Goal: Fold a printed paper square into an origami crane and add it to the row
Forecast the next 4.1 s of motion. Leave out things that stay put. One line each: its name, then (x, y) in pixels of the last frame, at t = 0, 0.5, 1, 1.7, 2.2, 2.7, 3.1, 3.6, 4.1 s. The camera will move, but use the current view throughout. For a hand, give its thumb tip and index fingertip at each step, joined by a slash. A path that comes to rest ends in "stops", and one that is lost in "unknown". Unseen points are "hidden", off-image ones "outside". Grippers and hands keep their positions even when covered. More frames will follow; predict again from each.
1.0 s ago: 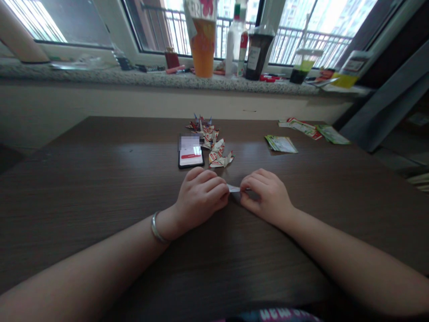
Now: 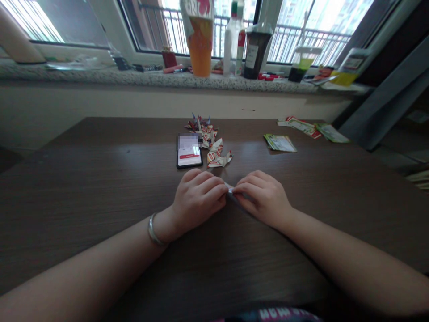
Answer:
left hand: (224, 191)/(225, 192) (222, 192)/(220, 195) (212, 190)/(210, 194) (206, 188)/(206, 189) (220, 202)/(223, 185) (217, 200)/(221, 174) (214, 197)/(219, 189) (216, 201)/(223, 200) (220, 205)/(225, 204)
right hand: (236, 195)/(233, 194) (239, 196)/(236, 197) (247, 192)/(244, 194) (250, 191)/(248, 192) (239, 199)/(236, 200) (241, 195)/(233, 179) (244, 195)/(238, 192) (240, 206)/(236, 207) (238, 209)/(235, 210)

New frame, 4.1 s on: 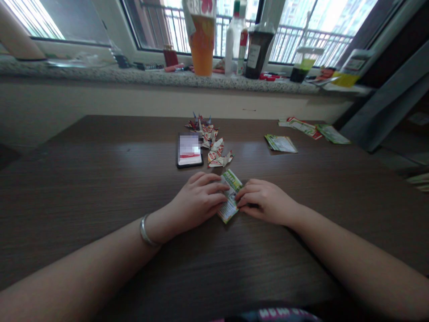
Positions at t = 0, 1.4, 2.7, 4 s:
left hand: (223, 204)/(227, 203) (223, 197)/(220, 200) (221, 193)/(218, 195) (224, 201)/(224, 200)
right hand: (241, 209)/(238, 210) (241, 202)/(239, 200) (239, 201)/(233, 200) (239, 199)/(234, 197)

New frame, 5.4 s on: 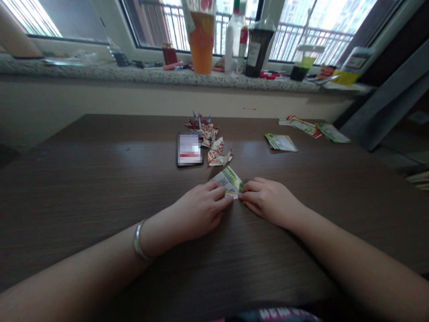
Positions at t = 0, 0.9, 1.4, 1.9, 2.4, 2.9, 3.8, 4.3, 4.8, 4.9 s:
printed green and white paper square: (228, 184) (229, 186) (228, 186) (229, 185) (228, 184) (228, 185) (228, 188) (227, 186) (232, 191) (232, 193)
left hand: (224, 212)/(235, 202) (225, 211)/(233, 204) (224, 212)/(233, 205) (225, 213)/(233, 204) (226, 211)/(232, 205) (218, 208)/(224, 207) (206, 206)/(212, 214) (216, 211)/(229, 205) (218, 207)/(228, 205) (217, 207)/(227, 205)
right hand: (243, 201)/(240, 201) (247, 198)/(248, 200) (255, 197)/(258, 201) (252, 194)/(250, 195) (241, 203)/(241, 204) (242, 203)/(240, 203) (244, 206)/(239, 203) (244, 200)/(239, 199) (244, 193)/(236, 190) (246, 193)/(235, 190)

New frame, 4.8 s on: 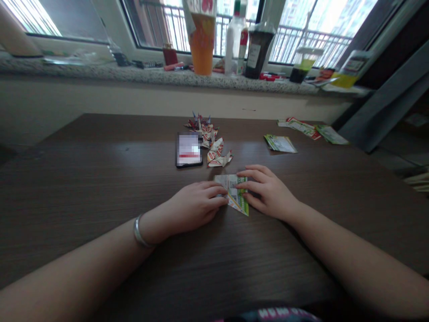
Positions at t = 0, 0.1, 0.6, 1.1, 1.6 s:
left hand: (219, 207)/(229, 204) (218, 206)/(228, 204) (218, 206)/(227, 198) (219, 202)/(230, 188) (218, 198)/(232, 189)
right hand: (246, 193)/(237, 189) (247, 193)/(236, 190) (249, 195)/(238, 195) (245, 206)/(240, 205) (246, 195)/(244, 197)

